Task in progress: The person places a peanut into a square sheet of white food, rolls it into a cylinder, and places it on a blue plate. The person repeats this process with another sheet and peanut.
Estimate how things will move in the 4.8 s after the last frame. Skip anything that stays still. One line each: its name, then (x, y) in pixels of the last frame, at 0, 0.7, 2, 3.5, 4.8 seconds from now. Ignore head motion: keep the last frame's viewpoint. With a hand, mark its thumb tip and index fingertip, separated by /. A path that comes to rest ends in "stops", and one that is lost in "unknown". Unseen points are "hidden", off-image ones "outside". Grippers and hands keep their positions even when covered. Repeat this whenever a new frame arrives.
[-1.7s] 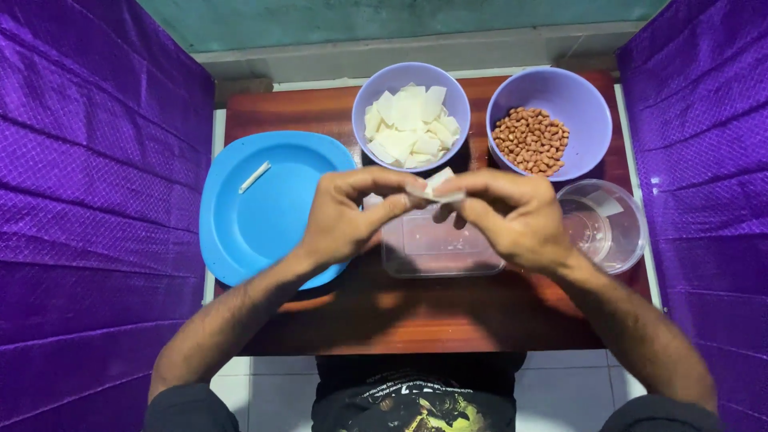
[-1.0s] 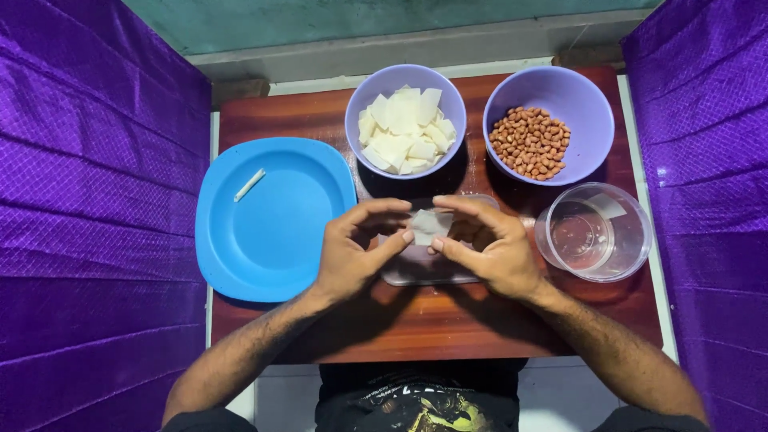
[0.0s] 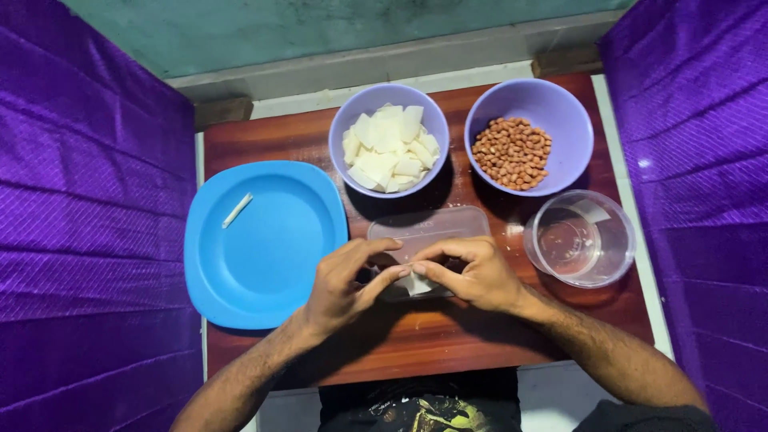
square white food sheet: (415, 281) (417, 285) (420, 260) (417, 270) (412, 261)
left hand: (402, 267)/(401, 244) (402, 273)/(400, 256) (411, 276)/(414, 262) (405, 281)/(413, 263) (398, 266)/(400, 257)
right hand: (416, 264)/(410, 258) (416, 273)/(413, 269) (430, 250)/(426, 232) (429, 270)/(426, 270) (421, 275)/(415, 264)

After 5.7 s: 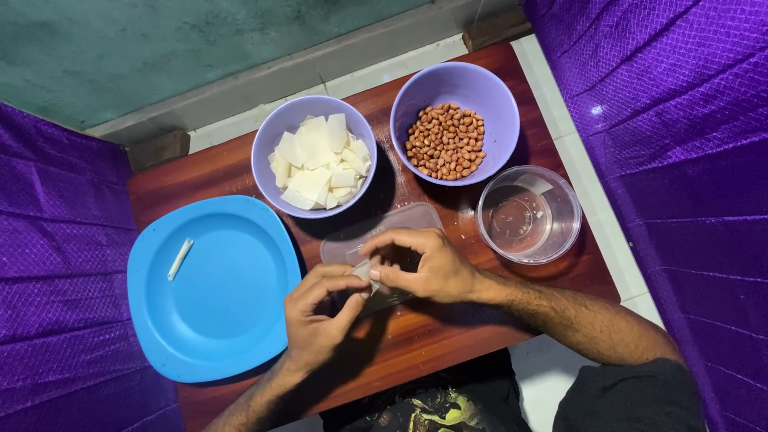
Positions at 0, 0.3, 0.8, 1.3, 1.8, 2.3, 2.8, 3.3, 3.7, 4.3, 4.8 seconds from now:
square white food sheet: (366, 275) (364, 280) (371, 278) (378, 280) (367, 279) (362, 274) (363, 272) (376, 253) (379, 250) stops
left hand: (365, 290)/(365, 284) (354, 286)/(334, 258) (360, 287)/(341, 261) (368, 287)/(367, 268) (358, 285)/(358, 266) (364, 287)/(354, 257) (361, 283)/(342, 251) (357, 280)/(341, 257) (396, 301)/(384, 285) (399, 310)/(391, 274) (396, 315)/(402, 285)
right hand: (372, 272)/(362, 253) (373, 281)/(368, 272) (370, 270)/(371, 273) (372, 267)/(374, 272) (371, 273)/(375, 276) (373, 287)/(377, 284) (372, 269)/(374, 272) (376, 246)/(392, 242) (387, 251)/(387, 240) (387, 248)/(394, 240) (483, 118)/(472, 115)

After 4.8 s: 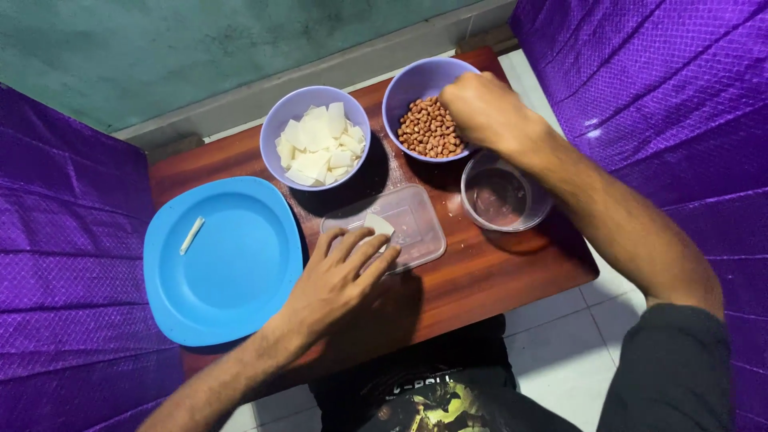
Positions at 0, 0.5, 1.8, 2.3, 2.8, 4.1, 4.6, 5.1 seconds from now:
left hand: (389, 276)/(394, 246) (411, 138)/(410, 122) (407, 119)/(407, 118) (450, 143)/(435, 96) (426, 107)/(428, 106) (406, 106)/(377, 124) (353, 215)/(352, 220) (374, 244)/(373, 241)
right hand: (469, 110)/(460, 108) (459, 116)/(450, 110) (446, 109)/(455, 113) (454, 96)/(462, 90) (462, 107)/(463, 115) (432, 113)/(437, 113) (396, 145)/(386, 137) (378, 238)/(370, 233)

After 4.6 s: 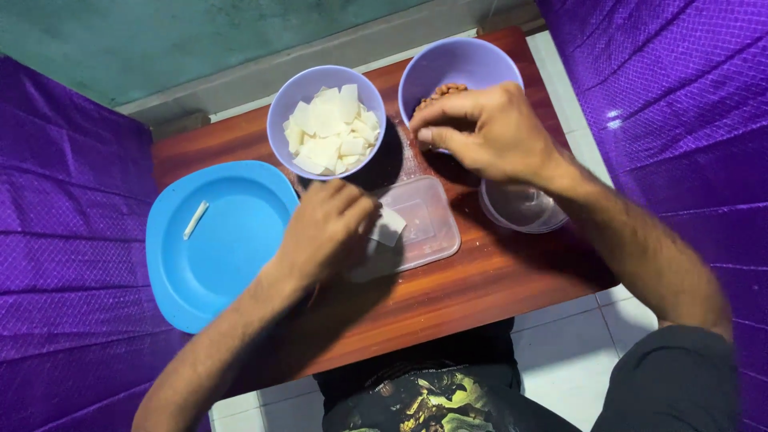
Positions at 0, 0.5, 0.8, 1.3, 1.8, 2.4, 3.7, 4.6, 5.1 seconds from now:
left hand: (367, 208)/(365, 214) (388, 240)/(386, 237) (386, 243)/(381, 238) (380, 243)/(380, 238) (379, 240)/(381, 238) (371, 240)/(379, 226) (380, 240)/(379, 230) (378, 239)/(376, 238) (379, 239)/(377, 239)
right hand: (420, 135)/(409, 125) (392, 234)/(384, 228) (388, 235)/(387, 229) (394, 239)/(389, 235) stops

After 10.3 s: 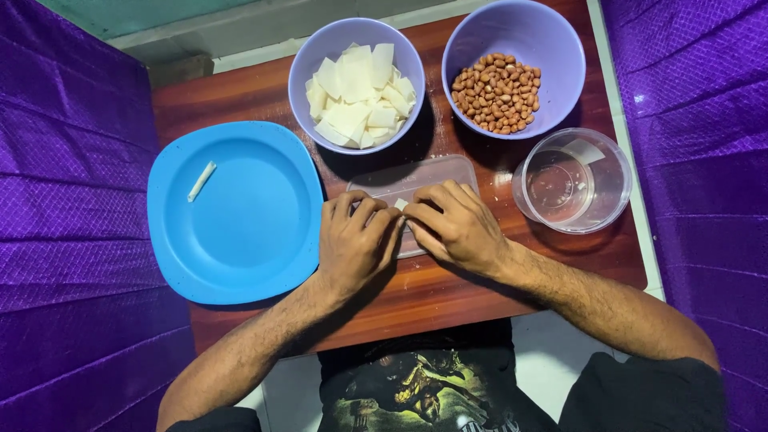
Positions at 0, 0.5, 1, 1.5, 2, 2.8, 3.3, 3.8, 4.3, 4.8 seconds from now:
square white food sheet: (401, 206) (400, 208) (399, 208) (400, 211) (408, 207) (390, 219) (393, 221) (401, 227) (398, 225) (388, 214)
left hand: (399, 216)/(397, 216) (397, 214)/(395, 214) (394, 214)/(395, 214) (394, 214)/(396, 213) (414, 236)/(415, 228) (399, 224)/(401, 222) (397, 225)/(401, 229) (404, 232)/(408, 234) (402, 231)/(406, 233) (392, 218)/(394, 216)
right hand: (411, 220)/(408, 212) (410, 217)/(407, 209) (410, 218)/(407, 209) (410, 218)/(407, 210) (421, 209)/(424, 204) (413, 244)/(410, 228) (501, 227)/(556, 167) (508, 256)/(549, 178) (585, 173)/(574, 180) (508, 198)/(500, 200)

